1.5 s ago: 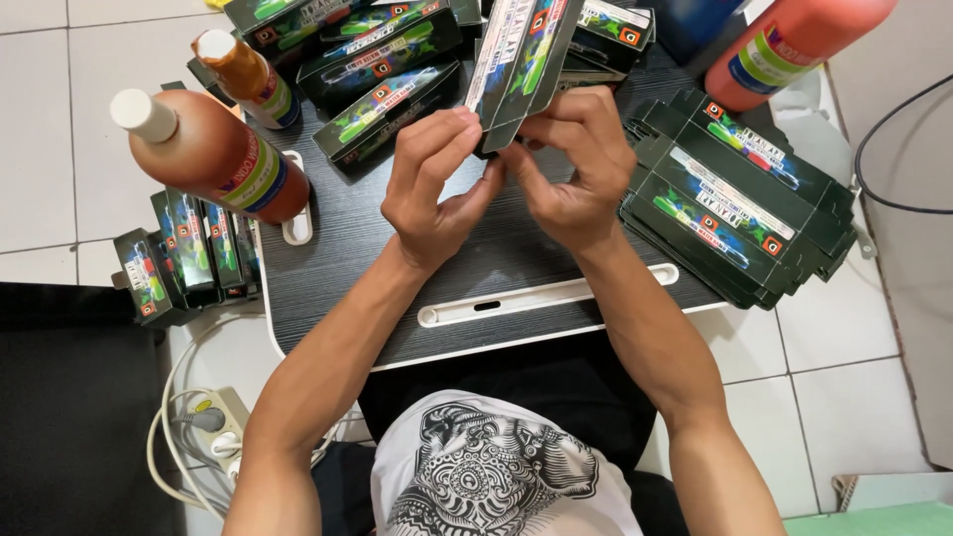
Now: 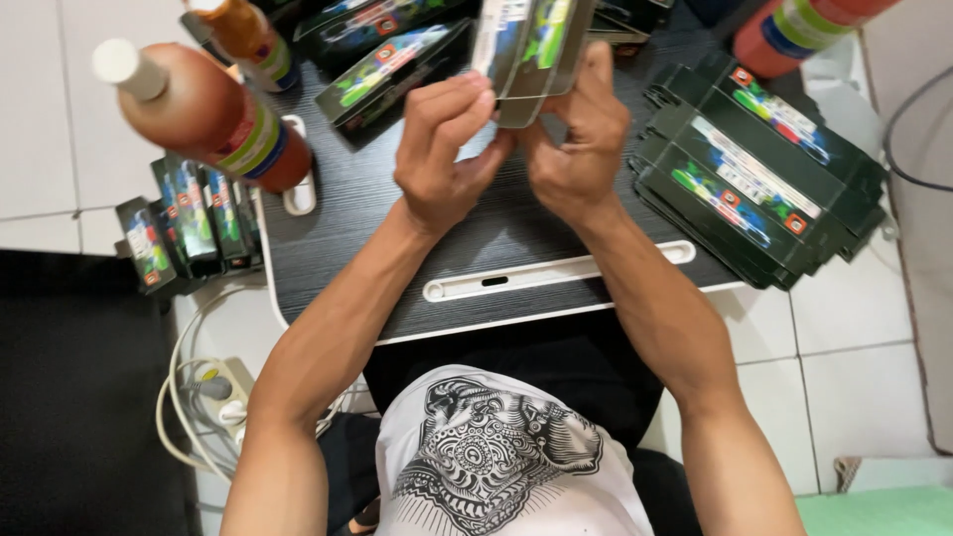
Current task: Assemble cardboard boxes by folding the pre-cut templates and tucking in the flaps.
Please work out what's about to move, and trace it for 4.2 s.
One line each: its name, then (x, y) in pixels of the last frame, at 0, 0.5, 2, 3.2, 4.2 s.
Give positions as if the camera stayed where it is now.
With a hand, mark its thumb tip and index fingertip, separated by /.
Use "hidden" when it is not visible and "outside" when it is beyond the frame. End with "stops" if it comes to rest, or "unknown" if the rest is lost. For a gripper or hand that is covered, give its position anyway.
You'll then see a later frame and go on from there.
dark green printed cardboard box: (530, 52) (534, 51) (501, 146) (531, 102) (536, 108)
left hand: (512, 114)/(492, 100) (508, 119)/(486, 107) (487, 95)/(483, 56) (444, 92)/(452, 73) (460, 89)/(448, 94)
right hand: (512, 93)/(506, 106) (509, 100)/(501, 113) (504, 87)/(516, 28) (618, 82)/(621, 92) (603, 85)/(614, 90)

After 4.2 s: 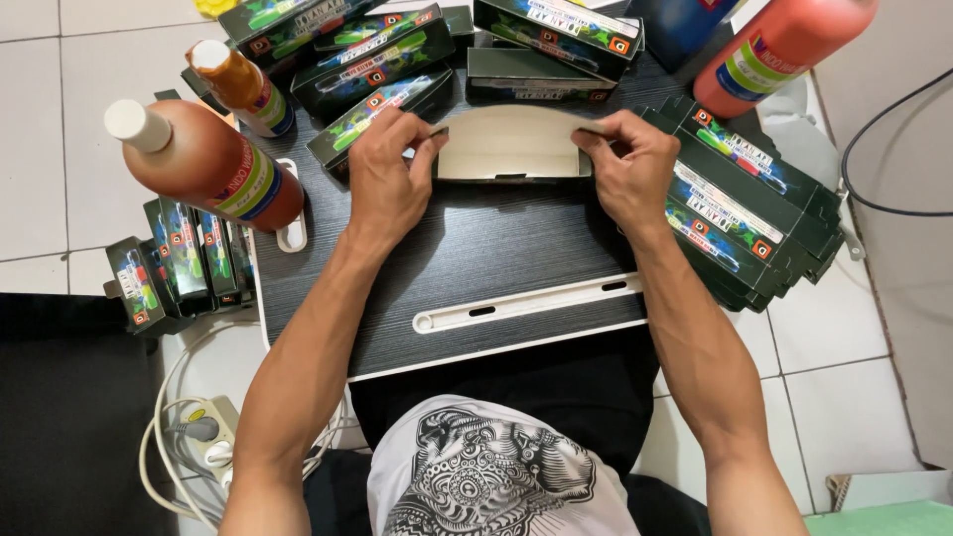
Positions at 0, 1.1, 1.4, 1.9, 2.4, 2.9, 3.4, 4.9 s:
dark green printed cardboard box: (511, 149) (511, 149) (509, 153) (512, 151) (509, 155) (510, 157) (512, 159) (123, 240)
left hand: (440, 134)/(429, 139) (460, 149)/(437, 123) (464, 152)/(439, 126) (463, 159)/(439, 134) (460, 165)/(442, 138) (458, 161)/(449, 141) (462, 170)/(448, 143) (131, 276)/(114, 286)
right hand: (572, 127)/(581, 131) (577, 142)/(571, 114) (543, 146)/(566, 120) (558, 151)/(571, 116) (571, 145)/(570, 132) (572, 154)/(573, 133) (571, 155)/(574, 137) (556, 137)/(557, 147)

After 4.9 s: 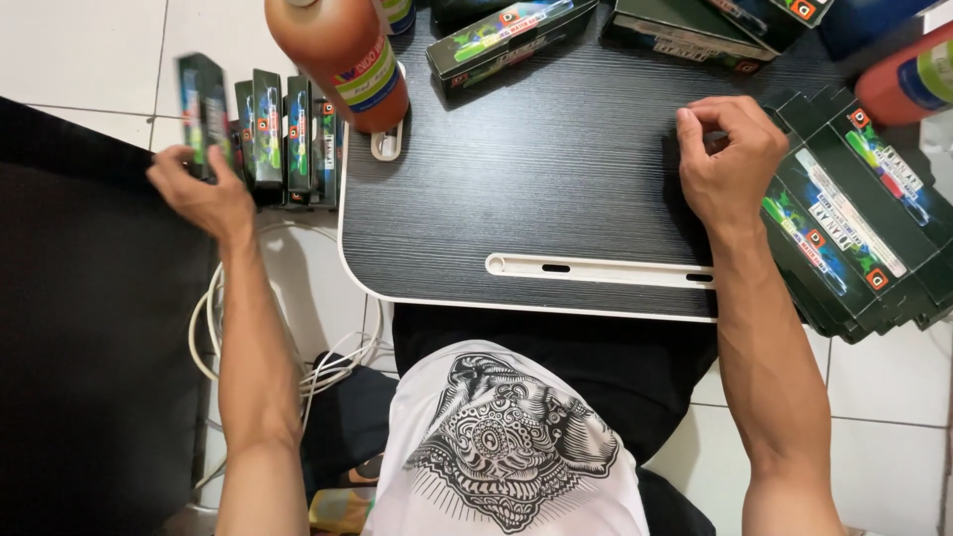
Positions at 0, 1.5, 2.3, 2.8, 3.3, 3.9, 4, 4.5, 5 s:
dark green printed cardboard box: (205, 116) (225, 141) stops
flat box template, green with white inside: (852, 211) (852, 211) (862, 217) (915, 231) (623, 169) (603, 189) (605, 192) (598, 197) (590, 193)
left hand: (207, 155)/(191, 161) (600, 158)/(578, 158) (602, 158)/(578, 158) (604, 153)/(580, 153) (577, 93)/(564, 85) (566, 117)/(539, 55) (565, 115)/(538, 52) (632, 193)/(615, 190) (621, 160)/(599, 154)
right hand: (685, 108)/(682, 119) (699, 171)/(731, 136) (768, 212)/(767, 194) (933, 196)/(927, 194) (716, 99)/(724, 87) (670, 119)/(671, 111) (672, 120)/(678, 111) (668, 129)/(678, 117) (665, 124)/(659, 105)

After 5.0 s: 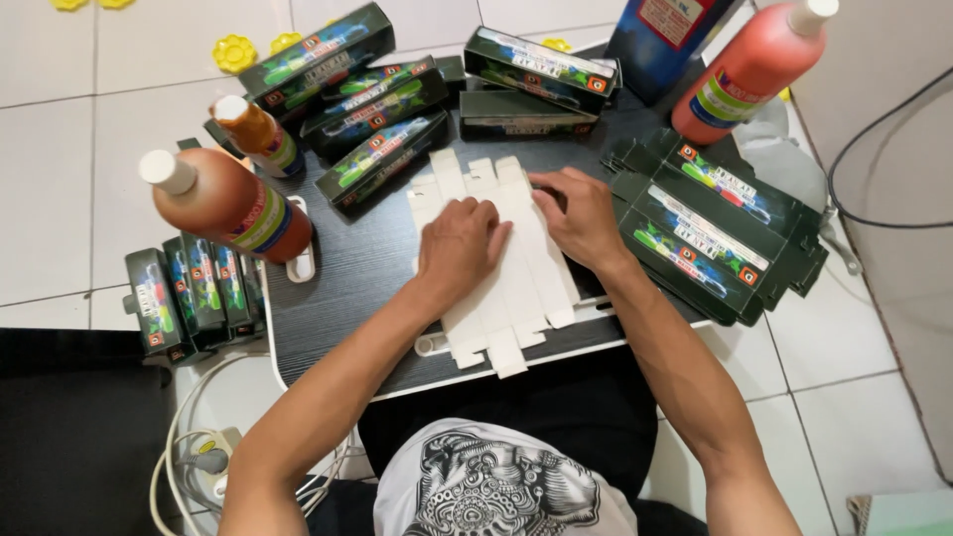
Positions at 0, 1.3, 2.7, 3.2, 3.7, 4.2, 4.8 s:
flat box template, green with white inside: (491, 262) (481, 263) (468, 208) (472, 211) (469, 240) (479, 240) (477, 239)
left hand: (509, 228)/(491, 227) (521, 230)/(511, 236) (405, 162)/(399, 185) (430, 174)/(431, 183) (518, 222)/(510, 214) (505, 210)/(493, 175) (511, 217)/(507, 172)

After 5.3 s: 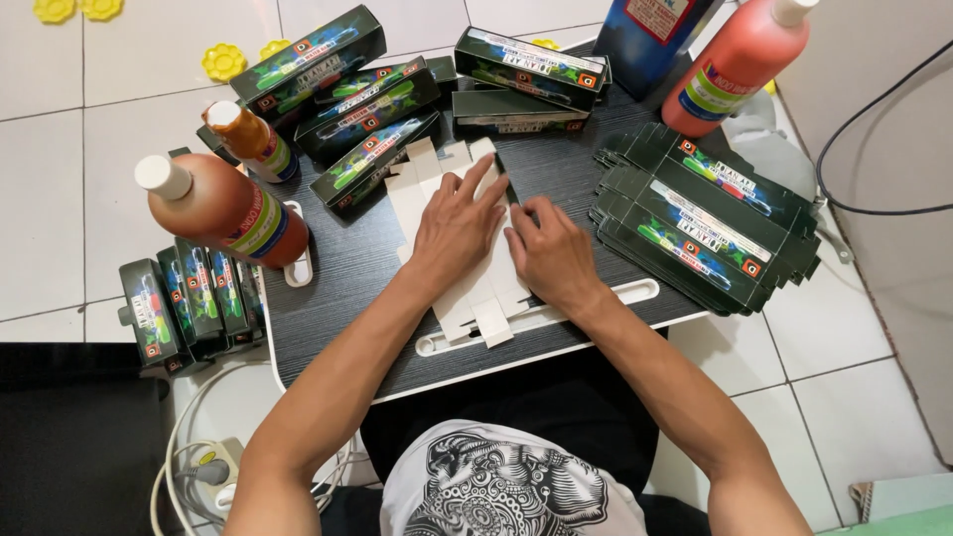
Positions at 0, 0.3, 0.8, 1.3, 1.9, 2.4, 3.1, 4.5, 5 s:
left hand: (500, 204)/(507, 177) (509, 211)/(505, 188) (508, 213)/(496, 186) (493, 200)/(497, 176) (490, 201)/(496, 177) (489, 201)/(496, 177) (519, 227)/(496, 177) (498, 229)/(496, 189) (479, 211)/(489, 199)
right hand: (506, 229)/(512, 214) (509, 226)/(514, 215) (499, 167)/(514, 167) (500, 179)/(526, 181) (512, 223)/(545, 229) (530, 274)/(567, 283) (534, 288)/(564, 278) (486, 165)/(524, 176) (502, 193)/(532, 201)

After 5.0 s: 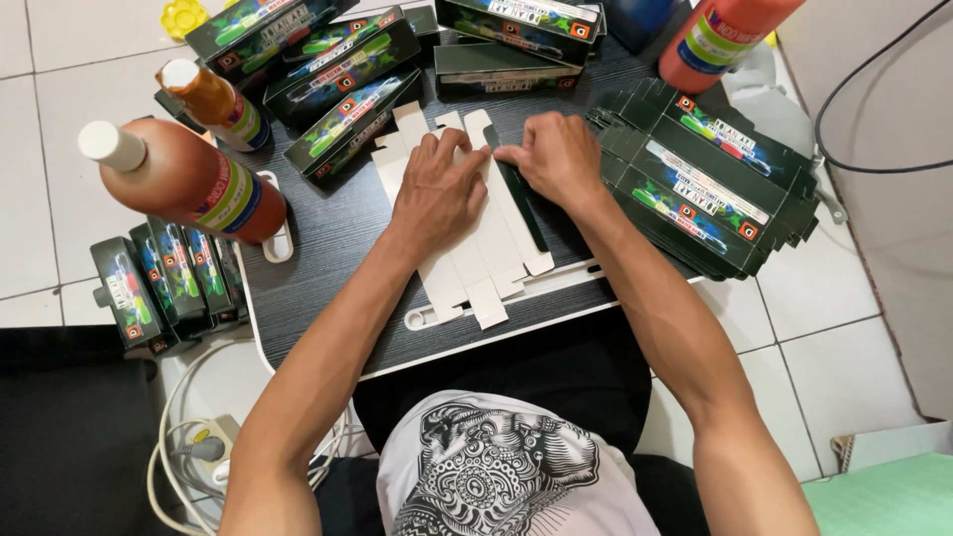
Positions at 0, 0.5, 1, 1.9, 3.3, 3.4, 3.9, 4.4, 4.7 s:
flat box template, green with white inside: (460, 216) (461, 214) (456, 218) (473, 223) (485, 216) stops
left hand: (474, 175)/(485, 163) (475, 176)/(485, 163) (471, 173)/(481, 139) (476, 164)/(463, 122) (503, 210)/(478, 144) (503, 209)/(477, 144) (505, 206)/(478, 143) (500, 207)/(474, 145) (499, 211)/(474, 144)
right hand: (499, 156)/(531, 164) (530, 230)/(567, 240) (519, 238)/(551, 208) (481, 253)/(501, 230) (491, 165)/(520, 167) (495, 175)/(525, 177) (516, 221)/(551, 222) (524, 258)/(557, 244) (521, 245)/(552, 227)

